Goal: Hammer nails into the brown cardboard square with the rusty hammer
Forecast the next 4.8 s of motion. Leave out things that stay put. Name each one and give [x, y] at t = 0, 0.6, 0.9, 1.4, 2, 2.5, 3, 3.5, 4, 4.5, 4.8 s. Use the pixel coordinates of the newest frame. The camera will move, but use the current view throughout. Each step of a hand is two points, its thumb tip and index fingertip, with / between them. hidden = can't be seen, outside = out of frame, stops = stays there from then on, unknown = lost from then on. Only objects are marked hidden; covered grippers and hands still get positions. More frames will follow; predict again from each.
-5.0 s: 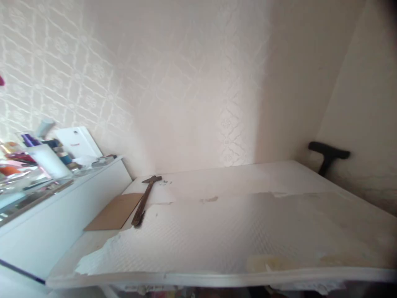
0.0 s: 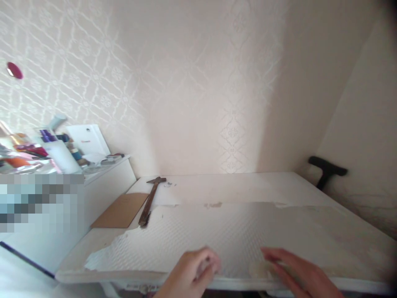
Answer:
left hand: [217, 266]/[223, 271] [228, 192]/[223, 185] stops
right hand: [265, 255]/[257, 241] [233, 194]/[234, 186] [231, 194]/[229, 187] stops

